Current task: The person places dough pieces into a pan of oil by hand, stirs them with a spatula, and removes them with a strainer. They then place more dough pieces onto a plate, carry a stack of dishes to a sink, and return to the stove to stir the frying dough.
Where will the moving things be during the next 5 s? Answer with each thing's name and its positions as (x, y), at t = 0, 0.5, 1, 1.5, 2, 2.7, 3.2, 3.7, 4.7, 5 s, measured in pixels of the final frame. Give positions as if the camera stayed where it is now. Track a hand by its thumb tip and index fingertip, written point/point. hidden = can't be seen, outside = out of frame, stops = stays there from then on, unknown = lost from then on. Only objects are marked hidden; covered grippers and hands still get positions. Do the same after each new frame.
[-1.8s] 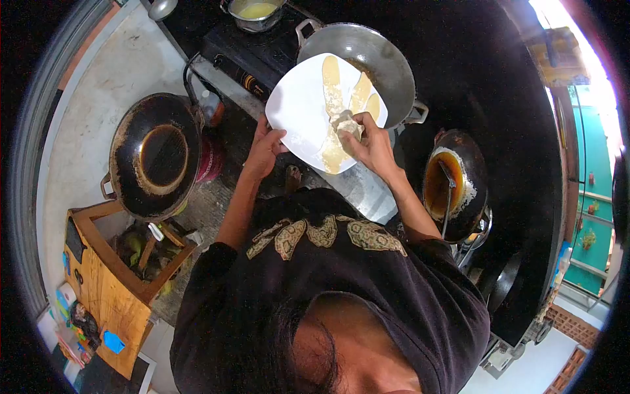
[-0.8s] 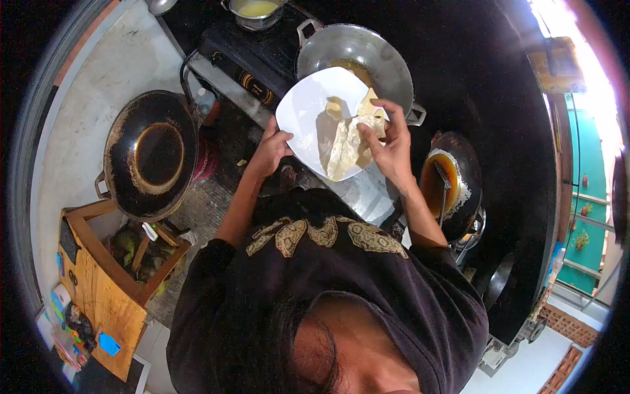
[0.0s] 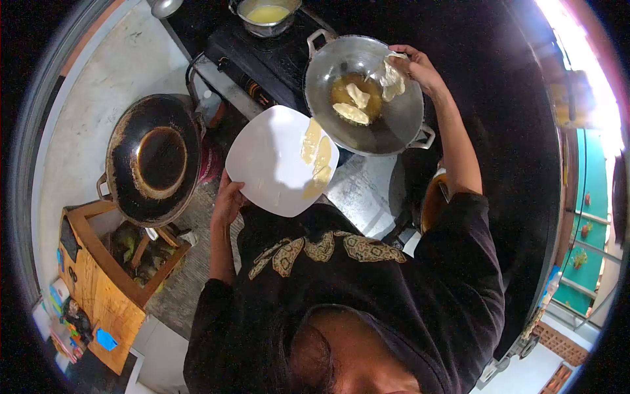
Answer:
white square plate: (282, 161) (287, 158) (302, 156) (294, 156) (299, 158) (296, 159) (291, 158) (309, 143) (291, 148) (268, 148)
bunch of dough pieces: (393, 77) (365, 91) (368, 82) (368, 86) (368, 84) (362, 93) (346, 93) (360, 93) stops
flat dough strip: (311, 141) (311, 141) (311, 141) (311, 141) (311, 141) (311, 141) (311, 141) (311, 141) (357, 129) (397, 112)
left hand: (242, 183)/(235, 161) (248, 181)/(240, 161) (259, 177)/(251, 155) (251, 183)/(245, 159) (255, 184)/(248, 162) (252, 187)/(246, 164) (248, 189)/(243, 167) (263, 166)/(256, 143) (252, 178)/(246, 159) (230, 185)/(225, 169)
right hand: (390, 58)/(389, 49) (370, 80)/(367, 72) (373, 66)/(368, 58) (384, 69)/(380, 61) (385, 61)/(379, 52) (351, 67)/(348, 64) (338, 73)/(339, 69) (374, 105)/(377, 93) (391, 117)/(394, 113) (403, 106)/(404, 102)

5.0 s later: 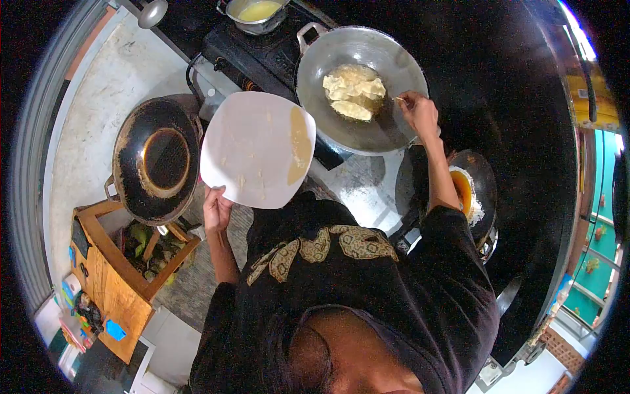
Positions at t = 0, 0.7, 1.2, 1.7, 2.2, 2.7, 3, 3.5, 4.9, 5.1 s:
white square plate: (258, 150) (261, 149) (260, 148) (282, 143) (297, 144) (294, 143) (284, 129) (277, 129) (270, 138) (270, 139)
flat dough strip: (399, 106) (377, 107) (371, 102) hidden hidden hidden hidden hidden hidden hidden
flat oval dough piece: (298, 164) (298, 164) (298, 164) (298, 164) (298, 164) (298, 164) (298, 164) (337, 133) (325, 142) (325, 145)
left hand: (220, 188)/(217, 171) (222, 187)/(222, 173) (222, 187)/(218, 169) (236, 178)/(230, 155) (254, 177)/(248, 151) (256, 181)/(246, 156) (257, 178)/(244, 157) (263, 183)/(247, 164) (261, 191)/(246, 176) (261, 191)/(245, 179)
right hand: (402, 100)/(404, 96) (391, 107)/(394, 106) (378, 102)/(382, 101) (370, 112)/(372, 103) (352, 125)/(354, 113) (360, 122)/(363, 112) (351, 133)/(359, 116) (334, 121)/(339, 109) (319, 120)/(322, 114) (318, 123)/(322, 115)

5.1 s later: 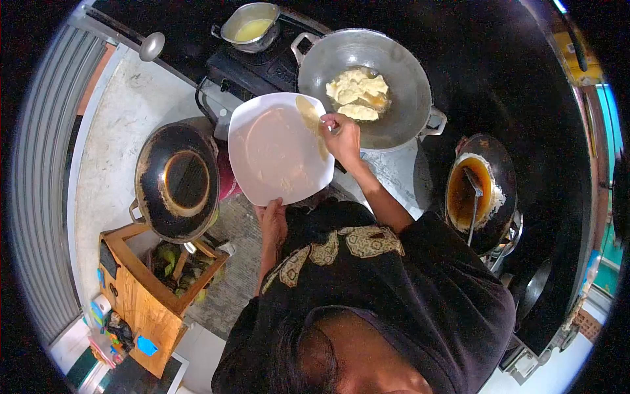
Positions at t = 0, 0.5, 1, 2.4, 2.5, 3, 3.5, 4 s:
white square plate: (281, 149) (280, 150) (266, 154) (238, 367) (234, 371) outside outside outside
flat oval dough piece: (323, 144) (321, 145) (301, 155) (219, 372) (212, 379) outside outside outside
left hand: (277, 199)/(261, 189) (277, 200)/(260, 187) (267, 203)/(253, 190) (268, 381)/(257, 376) (263, 385)/(254, 380) outside outside outside
right hand: (323, 127)/(326, 119) (321, 133)/(322, 120) (313, 150)/(311, 143) (206, 358)/(198, 359) (202, 367)/(196, 368) outside outside outside

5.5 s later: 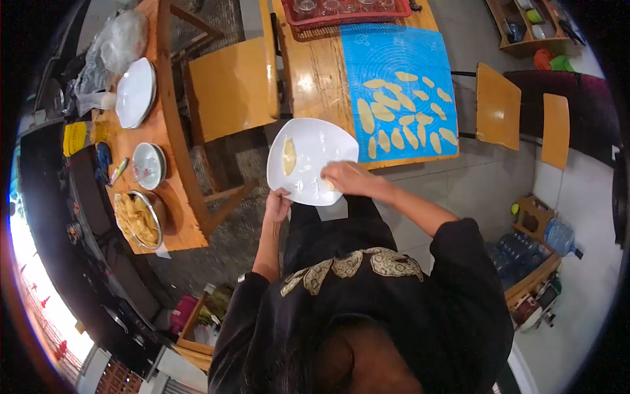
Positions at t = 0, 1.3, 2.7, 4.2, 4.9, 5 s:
white square plate: (312, 162) (318, 129) stops
flat oval dough piece: (328, 182) (332, 120) stops
long oval dough piece: (365, 116) (365, 121) (320, 143) (318, 138) (317, 130) (317, 130)
small oval dough piece: (375, 84) (375, 84) (368, 84) (312, 99) stops
left hand: (289, 189)/(290, 176) (308, 160)/(304, 152) (297, 168)/(301, 170) stops
right hand: (330, 178)/(326, 176) (362, 106)/(362, 103) (367, 87)/(366, 83) (323, 125)/(320, 123) (358, 82)/(359, 75) (381, 83)/(386, 75)

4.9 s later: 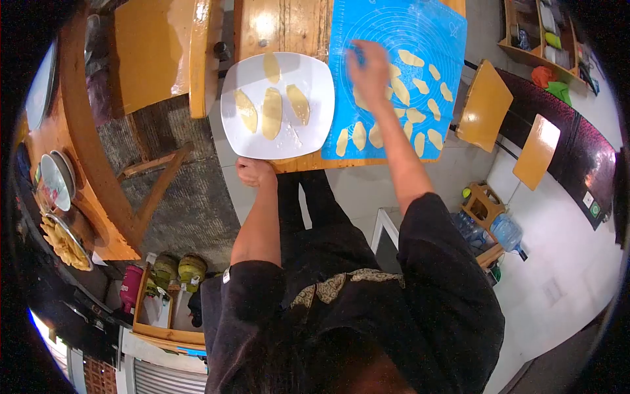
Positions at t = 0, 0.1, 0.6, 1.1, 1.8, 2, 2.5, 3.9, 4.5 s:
small oval dough piece: (394, 71) (394, 71) (388, 68) (295, 145) (297, 132) (297, 132) (296, 131) (295, 134) (293, 76)
right hand: (349, 54)/(354, 45) (381, 62)/(391, 54) (392, 76)/(399, 70) (308, 147)/(306, 140) (361, 99)/(368, 89) (313, 134)/(322, 127) (297, 139)/(309, 134) (294, 135)/(301, 126) (299, 75)/(303, 65)

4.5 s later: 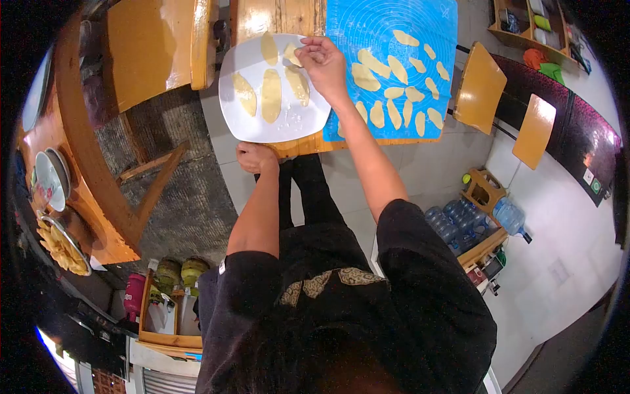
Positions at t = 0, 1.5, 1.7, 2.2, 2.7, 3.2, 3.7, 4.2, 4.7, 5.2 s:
white square plate: (275, 88) (275, 88) (275, 88) (275, 88) (275, 88) (275, 88) (275, 88) (275, 88) (280, 88) (307, 84)
small oval dough piece: (292, 54) (290, 55) (290, 55) (290, 54) (291, 64) (311, 52) stops
long oval dough piece: (374, 63) (322, 101) (304, 120) (292, 116) stops
left hand: (239, 144)/(247, 145) (237, 145)/(247, 146) (238, 144)/(248, 146) (239, 144)/(248, 145) (239, 144)/(248, 144) (238, 145)/(246, 145) (239, 144)/(245, 145) (238, 143)/(244, 145) (231, 125)/(232, 120) (275, 116)/(274, 108)
right hand: (298, 52)/(302, 43) (327, 103)/(327, 99) (301, 126)/(301, 119) (291, 58)/(295, 41) (291, 62)/(294, 53) (364, 43)/(369, 38) (332, 38)/(341, 28) (404, 39)/(410, 28) (306, 55)/(313, 40) (338, 36)/(336, 27)

